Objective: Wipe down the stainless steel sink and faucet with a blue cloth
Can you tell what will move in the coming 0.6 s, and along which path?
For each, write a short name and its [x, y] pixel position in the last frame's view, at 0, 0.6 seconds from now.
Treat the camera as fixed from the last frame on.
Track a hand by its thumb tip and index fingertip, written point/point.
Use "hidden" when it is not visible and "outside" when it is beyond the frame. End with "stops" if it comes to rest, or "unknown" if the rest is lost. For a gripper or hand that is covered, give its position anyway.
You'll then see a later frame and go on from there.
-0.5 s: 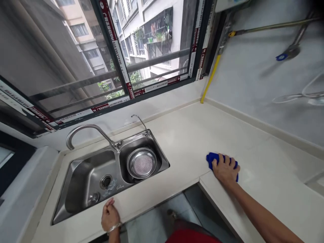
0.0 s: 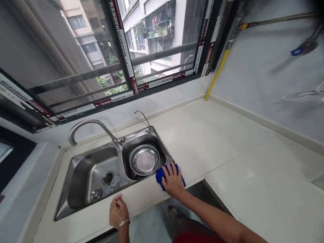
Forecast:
blue cloth: [165, 176] [149, 192]
right hand: [162, 178]/[162, 166] [147, 197]/[142, 183]

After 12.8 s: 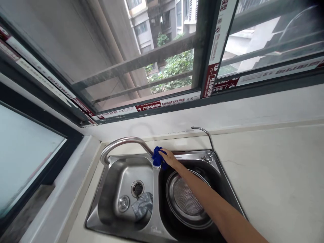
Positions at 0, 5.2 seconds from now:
blue cloth: [159, 157] [156, 166]
right hand: [158, 151]/[158, 152] outside

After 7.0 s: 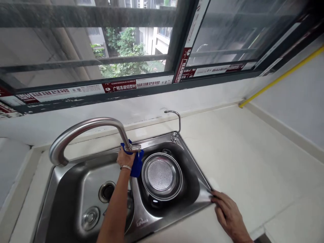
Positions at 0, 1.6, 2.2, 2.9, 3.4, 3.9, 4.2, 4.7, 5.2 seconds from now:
blue cloth: [135, 161] [123, 178] [125, 159] [128, 159] [126, 160] [126, 171] [130, 166] stops
left hand: [135, 151]/[124, 147] [108, 172]/[110, 175] [126, 157]/[123, 155] [134, 156]/[122, 152] [129, 157]/[124, 151] [124, 170]/[119, 164] [129, 166]/[126, 160] [131, 166]/[128, 159] [133, 167]/[132, 157]

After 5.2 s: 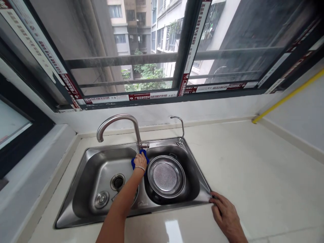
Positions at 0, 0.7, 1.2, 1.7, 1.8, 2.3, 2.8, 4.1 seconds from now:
left hand: [141, 159]/[142, 152] [145, 158]/[143, 150] [152, 156]/[149, 156] [150, 158]/[147, 156] [150, 158]/[147, 155] [149, 160]/[145, 154] unknown

